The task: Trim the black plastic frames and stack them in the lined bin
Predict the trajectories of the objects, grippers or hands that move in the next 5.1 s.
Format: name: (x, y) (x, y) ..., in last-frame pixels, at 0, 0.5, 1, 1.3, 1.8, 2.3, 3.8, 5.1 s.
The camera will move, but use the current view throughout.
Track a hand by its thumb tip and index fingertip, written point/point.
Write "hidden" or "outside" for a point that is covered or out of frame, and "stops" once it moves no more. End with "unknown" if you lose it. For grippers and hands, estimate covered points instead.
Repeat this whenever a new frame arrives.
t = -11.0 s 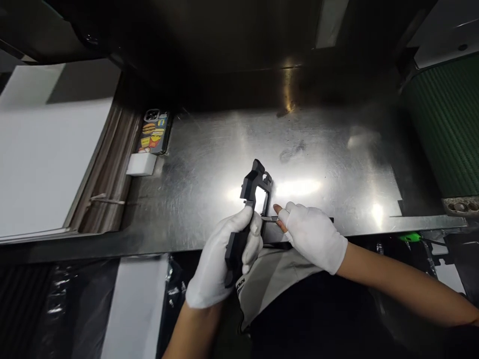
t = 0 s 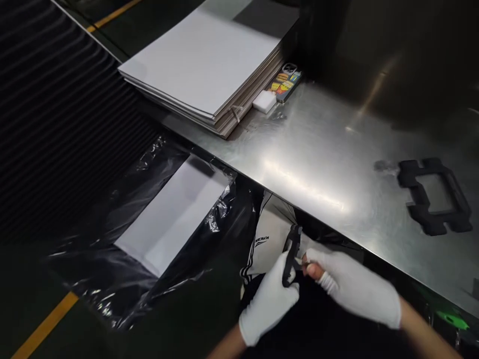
black plastic frame: (291, 255) (298, 257) (301, 257) (300, 257) (298, 256) (292, 250) (278, 258) (264, 253)
white-handled trimming knife: (308, 265) (302, 275) (303, 277) (303, 275) (311, 277) (327, 250) (300, 286) (342, 285)
left hand: (295, 286)/(300, 262) (302, 281)/(306, 272) (306, 284)/(306, 279) (304, 282)/(303, 280) (299, 283)/(305, 275) (271, 244)/(269, 258) (296, 284)/(287, 278) (249, 246)/(258, 292)
right hand: (310, 260)/(312, 273) (300, 273)/(295, 287) (301, 275)/(292, 277) (300, 272)/(290, 278) (308, 275)/(310, 290) (315, 246)/(314, 250) (302, 286)/(307, 298) (340, 287)/(335, 295)

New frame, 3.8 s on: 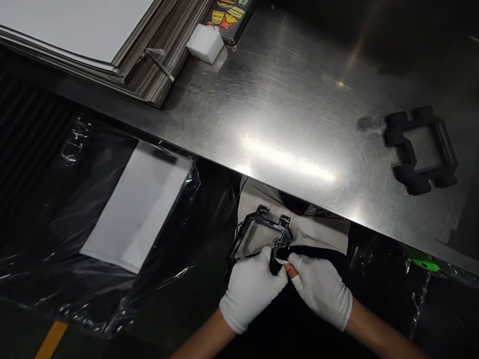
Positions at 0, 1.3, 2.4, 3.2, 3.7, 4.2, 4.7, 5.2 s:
black plastic frame: (260, 240) (222, 251) (318, 149) (297, 171) (282, 178) (313, 191) (287, 209) (214, 218)
white-handled trimming knife: (285, 263) (325, 258) (319, 177) (358, 178) stops
left hand: (280, 263)/(271, 258) (193, 250)/(220, 295) (327, 130)/(321, 173) (279, 142)/(252, 183) (257, 146)/(250, 206) (287, 177)/(329, 209) (325, 295)/(326, 219) (237, 256)/(236, 225)
right hand: (286, 264)/(292, 273) (321, 262)/(318, 268) (326, 177)/(320, 173) (359, 158)/(330, 145) (344, 179)/(330, 177) (331, 188)/(293, 191) (295, 200)/(287, 197) (204, 60)/(200, 52)

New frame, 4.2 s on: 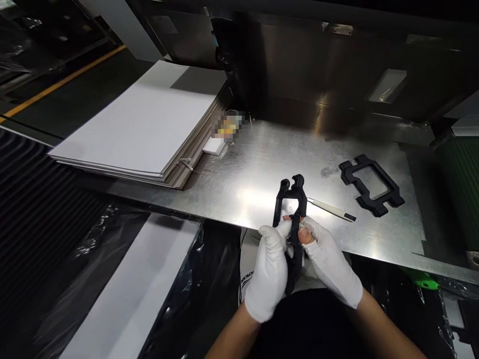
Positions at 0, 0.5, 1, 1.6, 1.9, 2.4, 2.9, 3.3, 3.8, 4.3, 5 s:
black plastic frame: (290, 229) (277, 247) (224, 272) (241, 277) (244, 281) (248, 282) (245, 283) (242, 284) (239, 285) (238, 286) (240, 282)
white sponge block: (215, 146) (215, 146) (212, 148) (259, 199) (261, 256) (255, 274) (254, 270) (251, 270) (245, 281) (243, 284) (284, 220)
left hand: (268, 225)/(306, 241) (309, 305)/(305, 248) (246, 309)/(243, 276) (250, 314)/(253, 277) (251, 322)/(258, 283) (255, 323)/(263, 301) unknown
right hand: (298, 226)/(281, 232) (280, 238)/(278, 238) (216, 159)/(213, 154) (252, 214)/(241, 183) (251, 277)/(256, 240) (256, 283)/(240, 256) (255, 283)/(239, 251) (252, 283)/(239, 248) (249, 287)/(231, 255) (246, 288)/(228, 257) (265, 247)/(270, 211)

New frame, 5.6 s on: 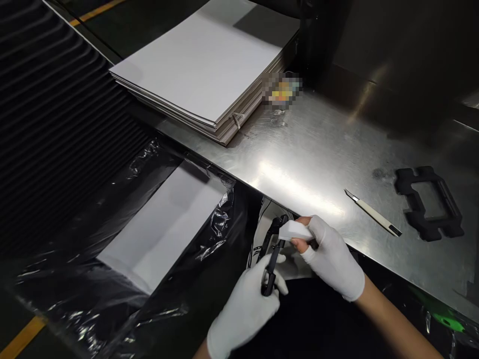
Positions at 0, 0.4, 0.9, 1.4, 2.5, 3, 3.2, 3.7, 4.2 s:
black plastic frame: (271, 253) (273, 254) (273, 255) (267, 246) (267, 244) (269, 242) (269, 241) (271, 238) (276, 241)
white sponge block: (295, 231) (283, 247) (284, 245) (298, 246) (289, 264) (289, 261) (289, 253) (293, 266) (298, 270)
left hand: (272, 299)/(284, 280) (271, 301)/(283, 286) (270, 300)/(282, 291) (284, 277)/(282, 247) (288, 267)/(268, 232) unknown
right hand: (293, 240)/(294, 236) (287, 245)/(288, 249) (285, 246)/(286, 249) (292, 250)/(295, 230) (287, 269)/(287, 247) (285, 264)/(285, 242) (287, 259)/(288, 238) (291, 287)/(290, 242) (286, 287)/(292, 254)

